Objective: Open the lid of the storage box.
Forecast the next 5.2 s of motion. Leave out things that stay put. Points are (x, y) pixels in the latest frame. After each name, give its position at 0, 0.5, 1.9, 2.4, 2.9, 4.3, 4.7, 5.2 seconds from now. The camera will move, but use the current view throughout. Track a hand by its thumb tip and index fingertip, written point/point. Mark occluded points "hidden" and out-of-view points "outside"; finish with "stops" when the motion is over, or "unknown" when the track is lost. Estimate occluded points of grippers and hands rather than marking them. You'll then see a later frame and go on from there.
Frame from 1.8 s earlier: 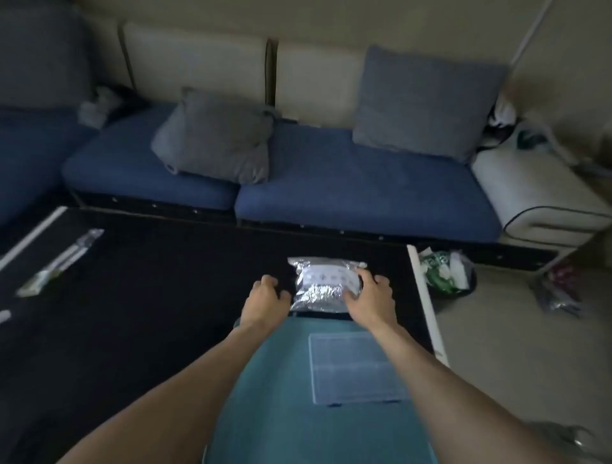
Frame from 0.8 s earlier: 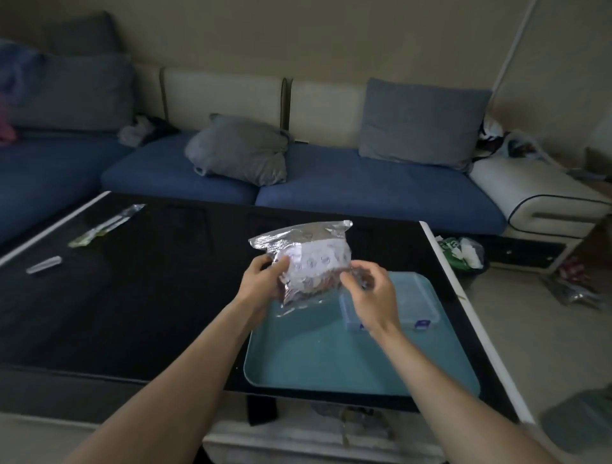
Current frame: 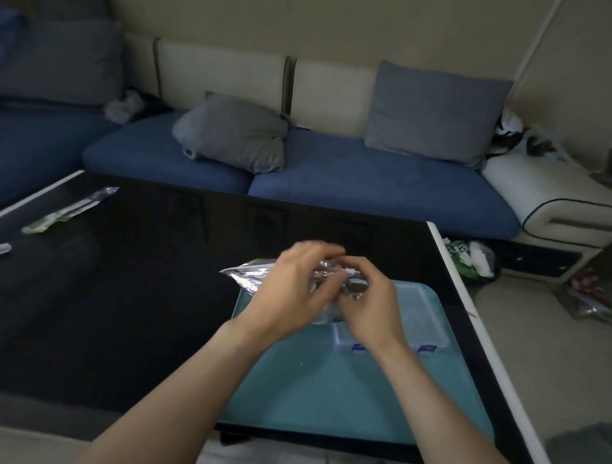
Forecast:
silver foil zip bag: (277, 277) (244, 280) (284, 286) (269, 257) (273, 278) (267, 282) stops
clear plastic storage box: (406, 320) (406, 320) (406, 320) (406, 320) (406, 320) (399, 308) (402, 312) (400, 317)
left hand: (338, 272)/(341, 251) (318, 271)/(324, 258) (213, 258)/(214, 259) (230, 254)/(234, 244) (258, 275)/(261, 240) (385, 333)/(387, 307) (380, 335)/(391, 309) (369, 348)/(379, 303)
right hand: (327, 288)/(330, 266) (312, 280)/(312, 268) (337, 258)/(335, 261) (286, 271)/(295, 242) (296, 283)/(290, 251) (440, 334)/(443, 307) (442, 346)/(443, 307) (435, 366)/(442, 319)

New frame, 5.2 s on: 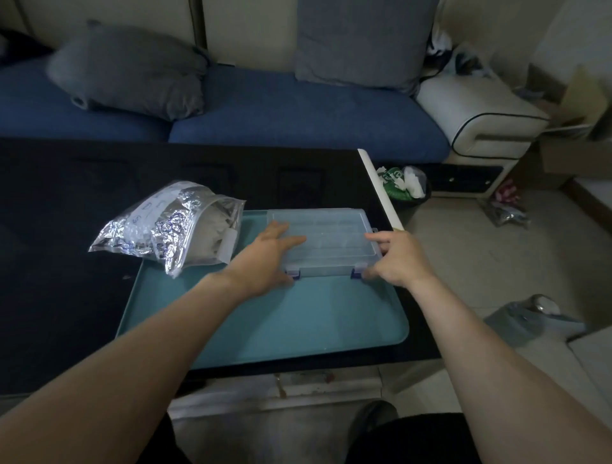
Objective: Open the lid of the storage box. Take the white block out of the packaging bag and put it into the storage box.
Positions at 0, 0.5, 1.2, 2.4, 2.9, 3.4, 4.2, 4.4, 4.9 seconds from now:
silver foil zip bag: (172, 228) (172, 228) (172, 228) (173, 219) (167, 216) (167, 216) (144, 231) (161, 230) (161, 230)
clear plastic storage box: (322, 241) (319, 247) (311, 241) (302, 243) stops
stack of white square pads: hidden hidden hidden (199, 235) (194, 237) (193, 231) (268, 218) (283, 211) (269, 213)
left hand: (294, 276)/(301, 232) (289, 231)/(265, 222) (270, 269)/(270, 232) (168, 206)/(173, 223) (171, 200)/(180, 225) (169, 199)/(179, 222) (211, 223)/(200, 189) (237, 210)/(233, 174) (255, 208)/(267, 202)
right hand: (360, 281)/(366, 238) (356, 236)/(366, 227) (319, 225)/(335, 211) (229, 254)/(228, 250) (191, 241)/(186, 232) (180, 253)/(184, 249) (283, 217)/(277, 222) (296, 210)/(290, 215) (282, 210)/(288, 214)

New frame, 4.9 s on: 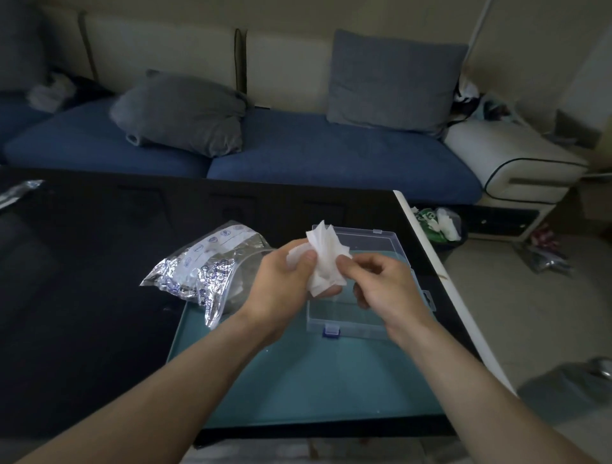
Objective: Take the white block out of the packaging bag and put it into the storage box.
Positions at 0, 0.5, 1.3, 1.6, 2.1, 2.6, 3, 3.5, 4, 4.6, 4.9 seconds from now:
stack of white square pads: (323, 258) (317, 268) (301, 285) (315, 288) (323, 290) (317, 286) (322, 308) (328, 301) (317, 294) (323, 292) (301, 288)
left hand: (312, 253)/(324, 248) (305, 233)/(337, 253) (305, 296)/(318, 284) (313, 275)/(317, 276) (322, 275)/(324, 283) (310, 277)/(303, 289) (322, 292)/(316, 312) (308, 293)/(308, 294) (339, 301)/(345, 294) (318, 276)/(339, 290) (304, 274)/(321, 283)
right hand: (338, 257)/(342, 260) (323, 268)/(332, 251) (294, 283)/(301, 278) (323, 264)/(335, 266) (321, 287)/(340, 271) (345, 279)/(348, 267) (326, 298)/(335, 284) (340, 297)/(339, 294) (322, 282)/(323, 273) (332, 285)/(331, 279) (356, 266)/(359, 262)

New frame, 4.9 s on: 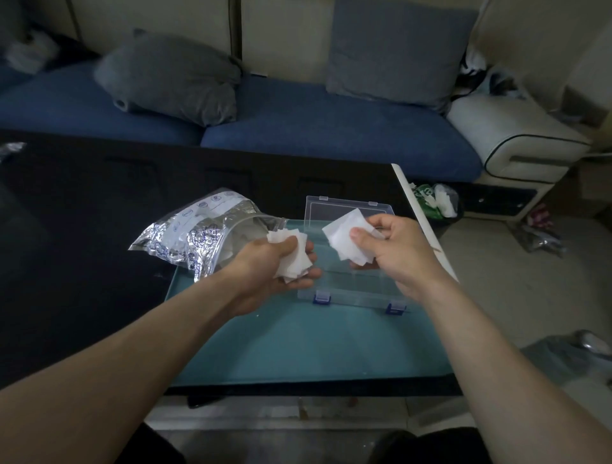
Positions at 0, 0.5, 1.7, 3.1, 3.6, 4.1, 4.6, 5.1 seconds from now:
stack of white square pads: (293, 255) (319, 264) (309, 252) (310, 253) (311, 257) (306, 251) (309, 244) (299, 247)
left hand: (295, 241)/(312, 250) (323, 237)/(344, 260) (322, 243)/(336, 250) (319, 259)/(323, 253) (319, 259)/(315, 253) (317, 252)/(315, 249) (308, 231)/(323, 239) (310, 243)/(317, 246)
right hand: (349, 233)/(351, 230) (324, 259)/(327, 235) (327, 250)/(333, 240) (336, 248)/(342, 236) (337, 262)/(339, 240) (334, 269)/(333, 255) (328, 257)/(330, 255) (306, 260)/(330, 258)

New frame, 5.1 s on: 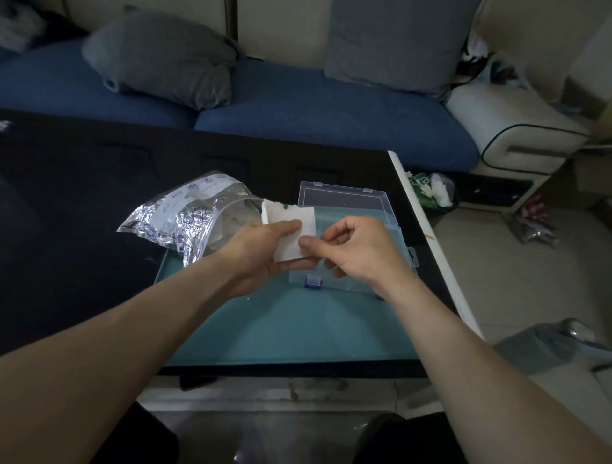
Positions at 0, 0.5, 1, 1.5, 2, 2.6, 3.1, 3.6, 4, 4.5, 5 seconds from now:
stack of white square pads: (291, 230) (296, 242) (299, 251) (292, 250) (296, 249) (286, 246) (296, 248) (301, 249) (293, 249) (307, 247) (302, 232)
left hand: (301, 225)/(309, 230) (296, 242)/(297, 242) (309, 227)/(329, 253) (319, 242)/(333, 259) (325, 244)/(335, 247) (317, 211)/(326, 229) (320, 221)/(338, 241) (318, 226)/(333, 240) (320, 231)/(336, 252) (320, 246)/(314, 262) (291, 221)/(307, 228)
right hand: (297, 243)/(322, 241) (315, 254)/(322, 235) (318, 244)/(319, 240) (308, 265)/(302, 201) (275, 295)/(280, 203) (269, 290)/(284, 220) (271, 285)/(290, 226) (276, 282)/(286, 238) (270, 286)/(269, 221) (291, 279)/(302, 236) (323, 231)/(317, 233)

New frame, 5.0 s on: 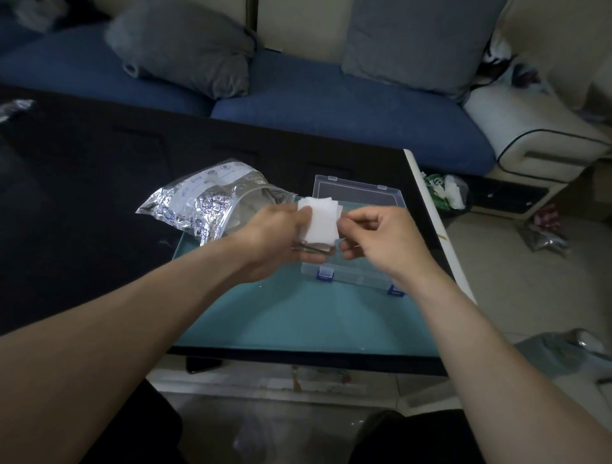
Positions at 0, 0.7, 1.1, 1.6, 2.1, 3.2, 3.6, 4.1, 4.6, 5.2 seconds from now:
stack of white square pads: (318, 223) (316, 221) (318, 228) (325, 219) (318, 217) (311, 222) (314, 218) (314, 231) (304, 239) (310, 237)
left hand: (309, 212)/(324, 220) (313, 218)/(330, 227) (312, 220)/(325, 227) (316, 205)/(321, 208) (318, 212)/(321, 210) (332, 205)/(346, 234) (328, 202)/(345, 219) (320, 213)/(318, 227) (335, 224)/(341, 229) (338, 213)/(352, 239)
right hand: (340, 223)/(334, 224) (332, 219)/(326, 221) (326, 209)/(316, 223) (330, 221)/(339, 214) (322, 220)/(332, 210) (326, 224)/(329, 213) (354, 214)/(357, 210) (310, 271)/(317, 199) (288, 278)/(292, 215) (315, 237)/(312, 229)

